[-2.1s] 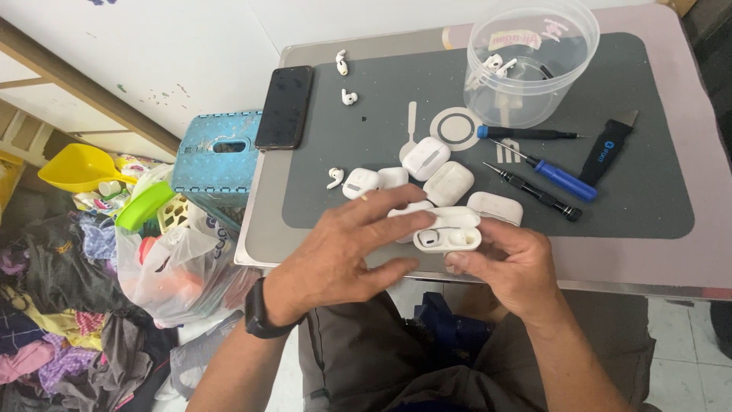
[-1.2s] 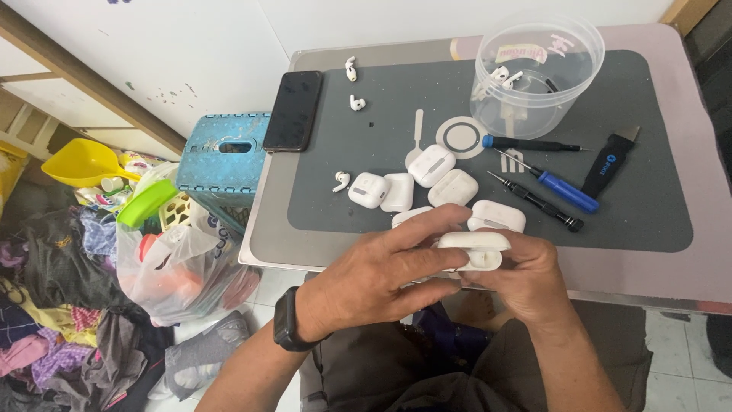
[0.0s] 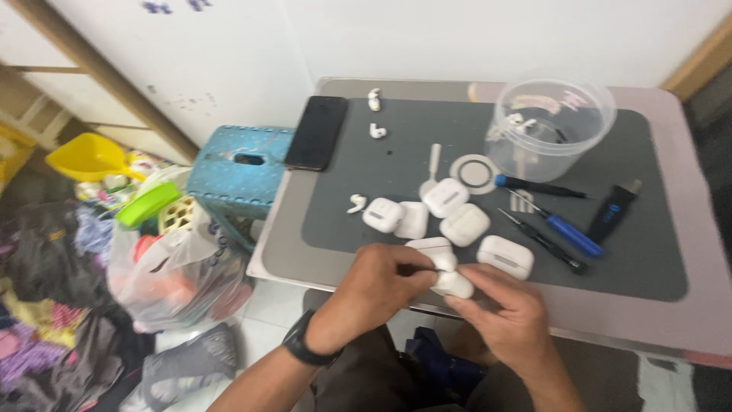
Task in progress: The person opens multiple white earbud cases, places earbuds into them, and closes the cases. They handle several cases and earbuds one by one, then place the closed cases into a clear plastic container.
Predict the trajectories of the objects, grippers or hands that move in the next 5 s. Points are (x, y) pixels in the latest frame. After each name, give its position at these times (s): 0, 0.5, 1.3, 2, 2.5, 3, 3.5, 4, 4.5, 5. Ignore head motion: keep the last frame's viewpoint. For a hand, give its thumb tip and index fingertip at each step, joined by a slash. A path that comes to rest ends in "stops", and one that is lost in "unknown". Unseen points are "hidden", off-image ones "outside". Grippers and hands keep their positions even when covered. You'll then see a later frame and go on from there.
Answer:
off-white earbud charging case: (451, 278) (454, 268) (464, 267) (461, 266) (497, 255) (492, 293) (453, 283) (464, 292) (468, 309) (464, 314)
white earbud with black vent: (438, 272) (425, 261) (356, 183) stops
white earbud: (374, 100) (374, 100) (379, 95) (365, 152) (374, 149) (410, 209) (428, 227) (452, 228) (451, 246) (442, 252)
left hand: (430, 275)/(433, 286) (427, 263)/(431, 265) (375, 98)/(369, 105) (352, 150)/(363, 149) (362, 152)/(367, 156) (397, 212)/(416, 197) (417, 236)/(443, 216) (449, 241)/(453, 213) (441, 251)/(454, 234) (433, 260)/(442, 236)
right hand: (447, 299)/(453, 271) (456, 289)/(464, 263) (467, 289)/(472, 258) (467, 293)/(472, 260) (507, 275)/(492, 250) (480, 236)/(482, 266) (436, 236)/(441, 221) (457, 235)/(452, 225) (458, 251)/(446, 242) (450, 256)/(437, 250)

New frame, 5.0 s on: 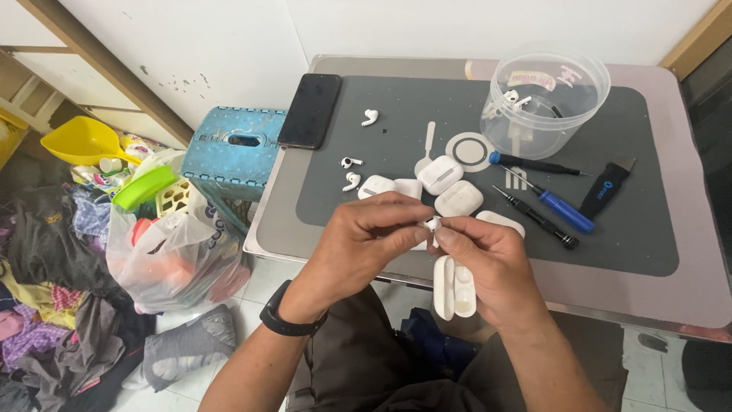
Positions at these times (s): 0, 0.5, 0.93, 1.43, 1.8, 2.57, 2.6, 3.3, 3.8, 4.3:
off-white earbud charging case: (454, 287) (447, 301) (452, 310) (458, 322) (466, 332) hidden hidden hidden (444, 311) (473, 332)
white earbud: (432, 225) (427, 236) (426, 244) (432, 252) (438, 261) (423, 273) (423, 273) (420, 269) (436, 263) (448, 265)
left hand: (423, 232)/(433, 209) (417, 247)/(428, 222) (426, 253)/(441, 224) (426, 265)/(441, 237) (434, 274)/(448, 243) (415, 285)/(435, 258) (415, 285)/(435, 257) (413, 273)/(427, 254) (431, 259)/(441, 253) (441, 258)/(452, 243)
right hand: (441, 230)/(429, 226) (437, 248)/(427, 247) (441, 257)/(428, 259) (440, 262)/(424, 268) (441, 271)/(437, 290) (433, 272)/(437, 267) (433, 272)/(437, 267) (440, 263)/(442, 282) (442, 267)/(439, 263) (452, 270)/(438, 271)

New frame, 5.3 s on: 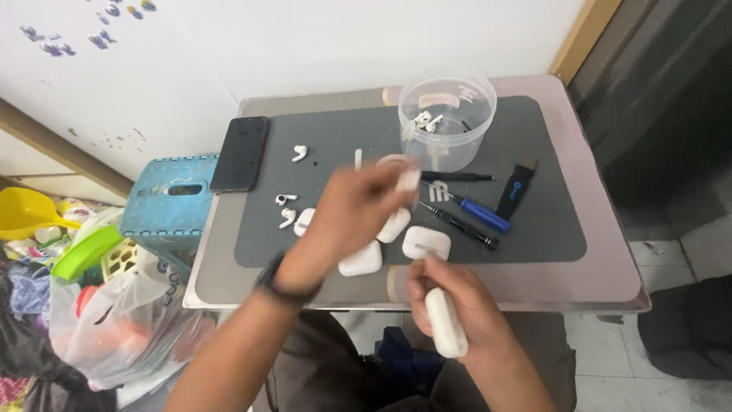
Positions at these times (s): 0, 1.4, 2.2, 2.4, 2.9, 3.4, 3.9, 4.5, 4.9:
off-white earbud charging case: (446, 323) (495, 204) (499, 206) (498, 208) (490, 205) (466, 207) (401, 204) (393, 238) (389, 247)
white earbud: (408, 180) (467, 192) (476, 210) (478, 214) (483, 223) (452, 216) (380, 191) (347, 244) (346, 254)
left hand: (413, 192)/(411, 191) (461, 189)/(472, 179) (489, 222)/(489, 235) (482, 226)/(481, 244) (481, 216)/(481, 212) (463, 228)/(454, 206) (390, 198)/(385, 184) (349, 252)/(363, 230) (353, 265)/(354, 249)
right hand: (428, 257)/(409, 280) (597, 164)/(516, 146) (598, 183)/(532, 152) (599, 189)/(537, 154) (566, 167)/(514, 152) (530, 158)/(476, 151) (442, 190)/(418, 178) (395, 267)/(401, 219) (393, 275)/(397, 228)

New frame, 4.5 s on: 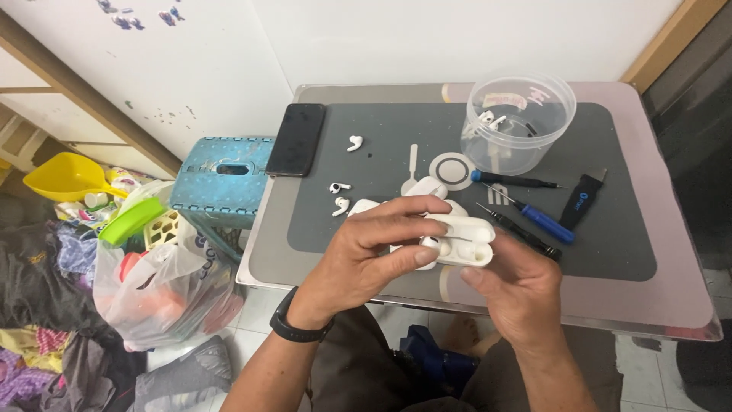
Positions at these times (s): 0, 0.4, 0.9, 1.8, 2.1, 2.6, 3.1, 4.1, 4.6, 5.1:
off-white earbud charging case: (461, 241) (455, 250) (440, 259) (553, 215) (554, 259) (473, 276) (456, 234) (458, 238) (455, 243) (444, 249)
white earbud: (430, 244) (424, 253) (417, 264) (519, 99) hidden hidden hidden hidden hidden hidden
white earbud: (355, 143) (355, 143) (355, 143) (355, 143) (355, 143) (357, 145) (395, 181) (451, 237) (442, 248) (431, 249)
left hand: (432, 253)/(447, 231) (431, 266)/(438, 250) (418, 277)/(424, 249) (523, 107)/(522, 90) (357, 105)/(363, 116) (364, 135)/(363, 134) (393, 187)/(396, 172) (451, 254)/(461, 221) (433, 264)/(444, 231) (416, 252)/(425, 241)
right hand: (462, 272)/(470, 223) (457, 279)/(465, 232) (448, 288)/(458, 245) (570, 229)/(563, 211) (546, 286)/(560, 244) (472, 302)/(483, 260) (450, 256)/(474, 229) (452, 261)/(470, 230) (457, 266)/(463, 231) (441, 273)/(456, 241)

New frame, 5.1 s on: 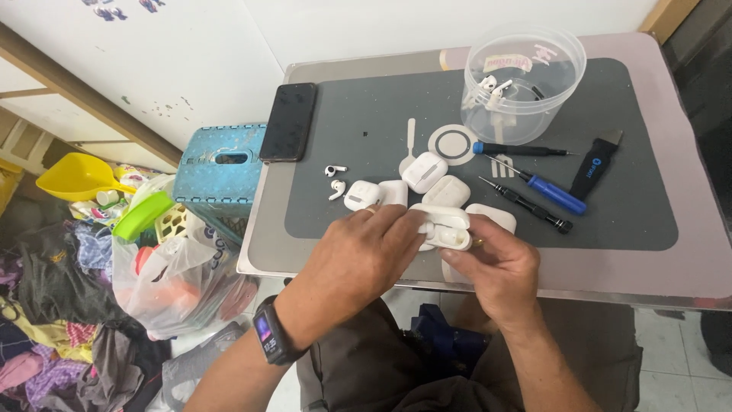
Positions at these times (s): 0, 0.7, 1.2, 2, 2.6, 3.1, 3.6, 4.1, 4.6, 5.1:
off-white earbud charging case: (444, 228) (454, 217) (453, 214) (440, 221) (443, 223) (441, 226) (445, 232) (443, 226) (434, 237) (436, 271)
white earbud with black vent: (334, 171) (334, 171) (334, 171) (382, 223) (425, 229) (424, 235) (426, 246) (426, 235) (415, 250) (355, 248)
white earbud: (426, 229) (326, 194) (303, 191) stops
left hand: (411, 233)/(420, 221) (330, 205)/(326, 184) (292, 180)/(298, 166) (380, 231)/(386, 217) (413, 232)/(431, 214) (417, 257)/(426, 226) (420, 253)/(426, 237) (433, 254)/(432, 220) (425, 261)/(424, 239) (358, 257)/(349, 239)
right hand: (442, 253)/(456, 218) (458, 240)/(470, 206) (452, 240)/(465, 202) (443, 245)/(457, 211) (445, 249)/(457, 215) (450, 249)/(454, 215) (457, 255)/(458, 217) (466, 229)/(457, 214) (446, 252)/(447, 226) (443, 288)/(454, 266)

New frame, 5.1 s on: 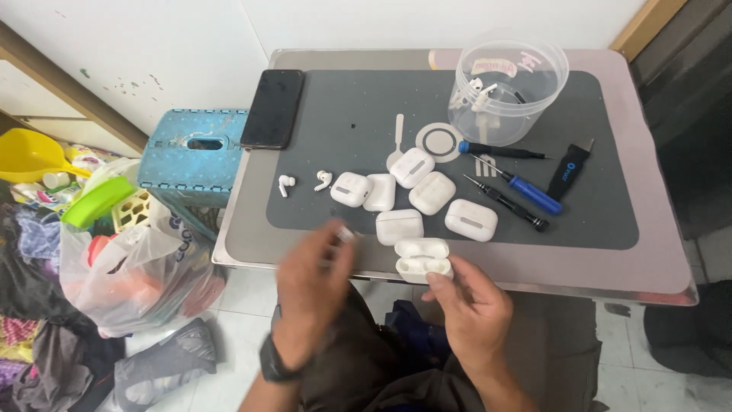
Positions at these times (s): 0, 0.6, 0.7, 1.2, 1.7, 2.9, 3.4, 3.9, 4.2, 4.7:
off-white earbud charging case: (422, 260) (431, 300) (451, 297) (558, 245) stops
white earbud charging case: (399, 227) (399, 227) (399, 227) (404, 237) (421, 246) (633, 247) (616, 241) stops
scuffed white earbud charging case: (432, 192) (432, 192) (432, 192) (432, 192) (432, 192) (432, 192) (437, 186) (435, 240) (412, 242) (393, 231)
white earbud with black vent: (344, 235) (320, 221) (320, 221) (320, 221) (320, 221) (320, 221) (320, 221) (320, 221) (320, 221) hidden
left hand: (346, 244)/(339, 225) (431, 319)/(418, 286) (437, 317)/(430, 287) (403, 252)/(409, 208) (420, 271)/(420, 220) (395, 215)/(398, 202) (437, 205)/(430, 189) (425, 263)/(427, 217) (402, 238)/(399, 213) (367, 206)/(375, 200)
right hand: (431, 276)/(441, 255) (435, 314)/(449, 277) (453, 316)/(469, 278) (581, 237)/(591, 226) (426, 260)/(422, 246) (636, 261)/(648, 241) (657, 257)/(674, 240) (441, 250)/(438, 229) (418, 257)/(414, 233) (399, 260)/(400, 225)

